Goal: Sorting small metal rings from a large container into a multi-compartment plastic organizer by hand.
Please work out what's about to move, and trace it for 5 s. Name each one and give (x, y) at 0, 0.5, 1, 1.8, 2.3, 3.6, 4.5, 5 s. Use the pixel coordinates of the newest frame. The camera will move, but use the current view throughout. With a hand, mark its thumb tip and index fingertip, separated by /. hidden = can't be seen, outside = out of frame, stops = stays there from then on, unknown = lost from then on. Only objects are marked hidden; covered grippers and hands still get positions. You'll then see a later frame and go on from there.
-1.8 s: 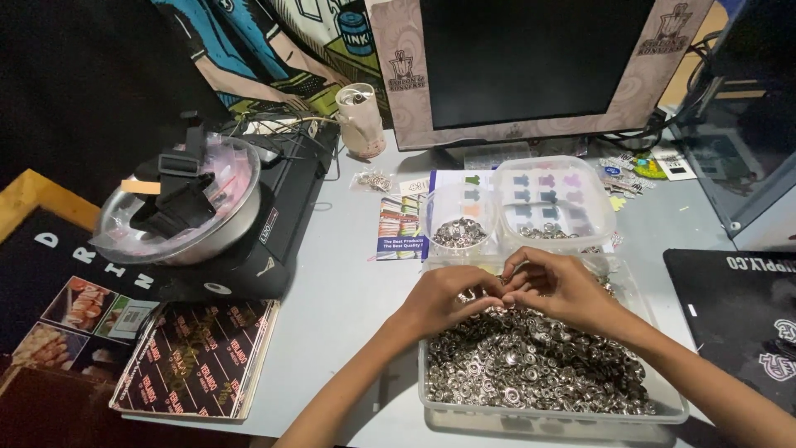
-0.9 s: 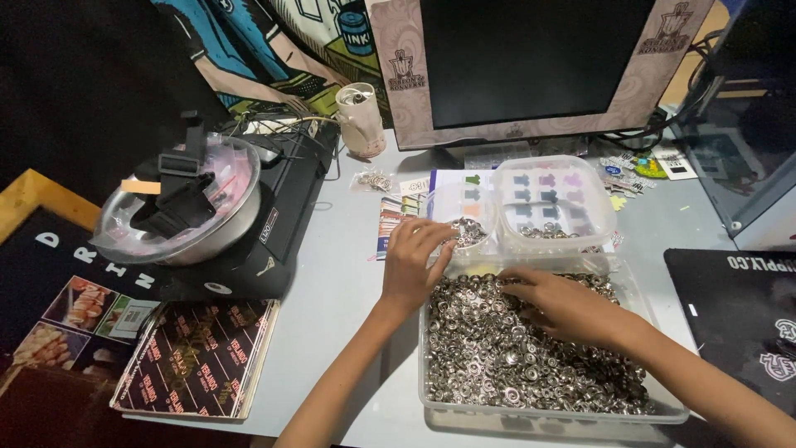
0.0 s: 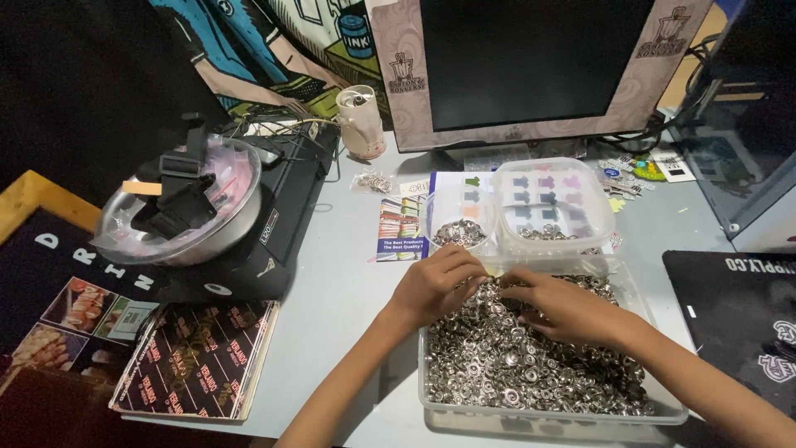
small metal ring: hidden (490, 289) (493, 295) (494, 304) (563, 223) hidden hidden hidden
left hand: (480, 279)/(483, 277) (483, 297)/(489, 280) (485, 300)/(489, 293) (487, 309)/(486, 303) (488, 304)/(489, 299) (477, 303)/(480, 296) (478, 296)/(489, 292) (476, 291)/(492, 287)
right hand: (521, 321)/(497, 295) (515, 302)/(489, 290) (515, 306)/(491, 290) (513, 314)/(492, 302) (568, 230)/(565, 220) (584, 330)/(584, 324) (544, 305)/(513, 284) (526, 313)/(493, 296)

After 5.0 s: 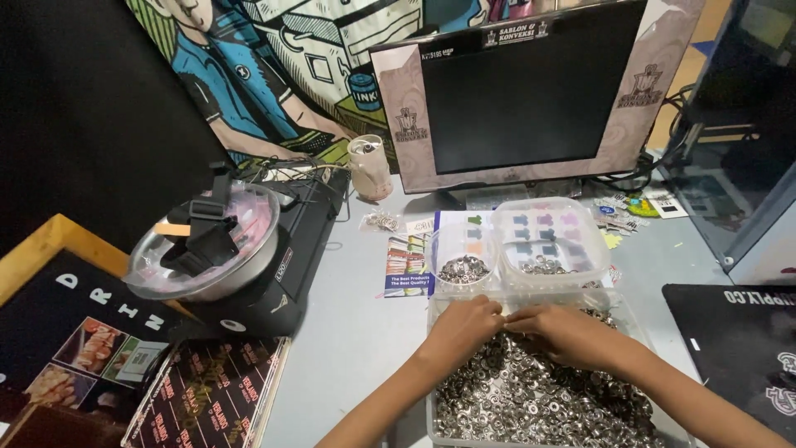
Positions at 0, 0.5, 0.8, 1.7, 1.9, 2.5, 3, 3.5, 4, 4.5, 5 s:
small metal ring: hidden hidden hidden (513, 322) (511, 313) (509, 308) (508, 317) (540, 281) hidden hidden hidden
left hand: (481, 326)/(496, 322) (484, 335)/(508, 328) (484, 342)/(502, 337) (504, 329)/(503, 321) (504, 314)/(500, 311) (502, 310)/(505, 308) (500, 317)/(496, 319) (507, 376)/(503, 341) (496, 356)/(503, 346) (494, 349)/(494, 344) (491, 345)/(499, 337)
right hand: (530, 347)/(498, 330) (542, 346)/(503, 334) (554, 342)/(501, 335) (525, 332)/(508, 308) (519, 334)/(510, 309) (519, 313)/(514, 298) (518, 321)/(509, 313) (544, 284)/(533, 277) (541, 285)/(543, 256) (513, 397)/(510, 381) (528, 337)/(521, 325)

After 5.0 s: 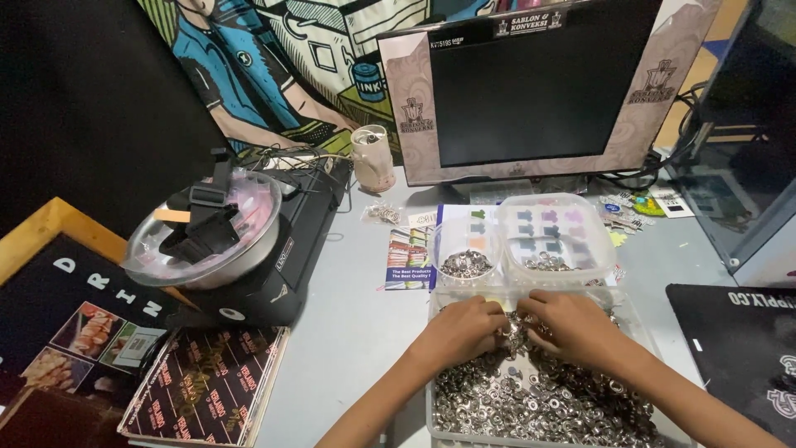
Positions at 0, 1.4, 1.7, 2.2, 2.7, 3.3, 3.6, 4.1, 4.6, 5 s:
small metal ring: hidden (509, 300) (481, 272) hidden hidden hidden hidden hidden hidden hidden
small dark blue disc: (512, 371) (512, 371) (512, 371) (512, 371) hidden hidden hidden hidden (508, 303) (489, 296)
left hand: (492, 338)/(500, 330) (510, 307)/(501, 294) (478, 276)/(480, 267) (470, 275)/(471, 252) (509, 327)/(511, 319) (508, 332)/(508, 326) (506, 335)/(509, 326) (510, 317)/(513, 316) (505, 307)/(505, 302) (493, 297)/(489, 293)
right hand: (529, 331)/(523, 319) (517, 310)/(517, 302) (529, 321)/(515, 313) (531, 328)/(520, 324) (526, 379)/(516, 370) (531, 368)/(519, 373) (528, 377)/(525, 378) (522, 356)/(517, 362) (519, 316)/(514, 310) (521, 309)/(511, 306)

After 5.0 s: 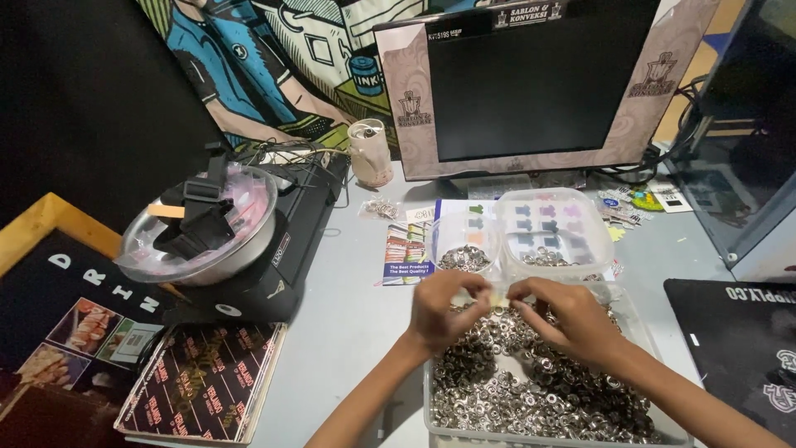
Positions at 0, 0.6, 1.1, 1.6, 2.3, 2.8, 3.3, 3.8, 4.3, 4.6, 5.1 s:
small dark blue disc: (488, 292) hidden hidden hidden hidden hidden hidden hidden hidden (412, 307) (412, 307)
small metal ring: hidden hidden hidden hidden hidden (502, 325) (502, 325) (504, 326) (505, 324) (507, 325) (491, 298)
left hand: (491, 293)/(488, 289) (402, 274)/(393, 282) (413, 271)/(411, 291) (498, 323)/(490, 324) (497, 331)/(490, 328) (491, 332)/(492, 319) (491, 329)/(492, 321) (496, 329)/(498, 320) (500, 326)/(500, 319) (502, 329)/(501, 321) (494, 305)/(483, 309)
right hand: (519, 306)/(509, 302) (517, 388)/(513, 387) (524, 362)/(526, 370) (532, 412)/(514, 401) (536, 362)/(540, 353) (514, 331)/(509, 325) (522, 323)/(501, 305) (517, 329)/(496, 305) (514, 330)/(499, 309) (514, 329)/(506, 308) (514, 309)/(508, 300)

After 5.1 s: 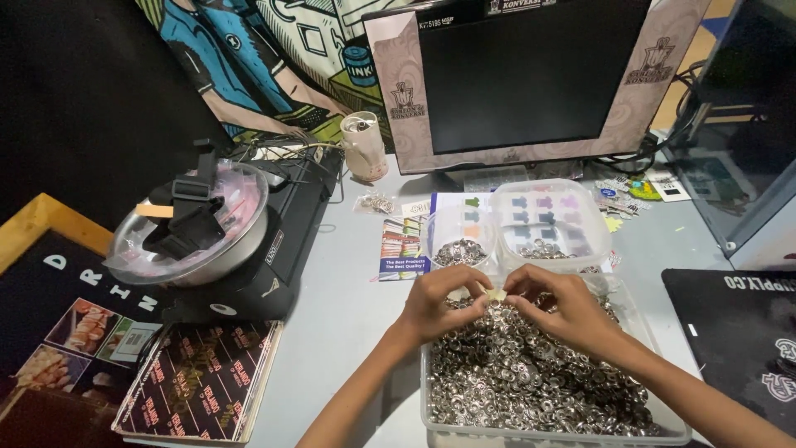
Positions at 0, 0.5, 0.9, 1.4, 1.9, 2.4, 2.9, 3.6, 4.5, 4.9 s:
small metal ring: (486, 292) (448, 250) hidden hidden hidden hidden hidden hidden hidden hidden
left hand: (490, 300)/(478, 304) (451, 254)/(448, 249) (482, 285)/(481, 287) (485, 333)/(493, 326) (479, 333)/(487, 326) (483, 327)/(489, 318) (496, 331)/(493, 320) (498, 328)/(504, 319) (501, 316)/(503, 309) (499, 314)/(500, 308)
right hand: (510, 303)/(504, 294) (513, 312)/(508, 307) (500, 363)/(497, 362) (544, 319)/(525, 318) (544, 313)/(533, 308) (528, 349)/(526, 350) (523, 353)/(522, 357) (516, 329)/(499, 319) (512, 314)/(516, 317) (513, 315)/(516, 317)

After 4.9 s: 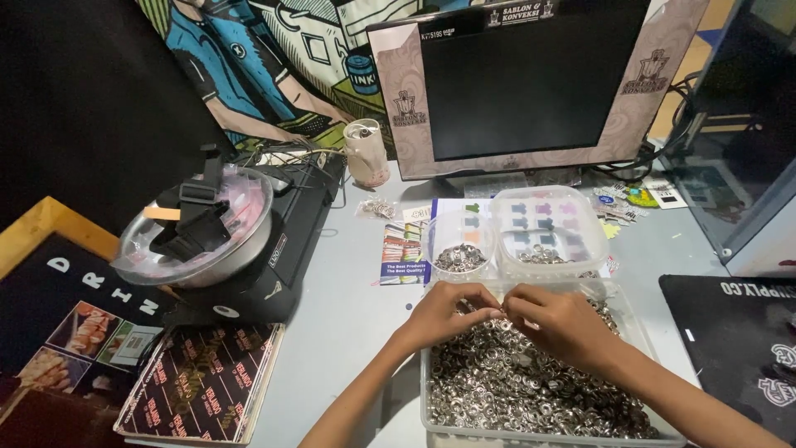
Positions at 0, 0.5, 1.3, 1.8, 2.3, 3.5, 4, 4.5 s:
small metal ring: (502, 310) (498, 306) (467, 267) hidden hidden hidden hidden hidden
left hand: (499, 316)/(500, 310) (492, 306)/(490, 306) (467, 271)/(464, 266) (490, 295)/(488, 294) (482, 322)/(487, 312) (473, 327)/(483, 319) (474, 324)/(489, 314) (477, 324)/(491, 313)
right hand: (513, 317)/(516, 320) (514, 321)/(507, 319) (506, 409)/(490, 387) (532, 328)/(522, 309) (516, 360)/(490, 334) (530, 286)/(522, 264) (526, 341)/(508, 331) (519, 336)/(512, 332)

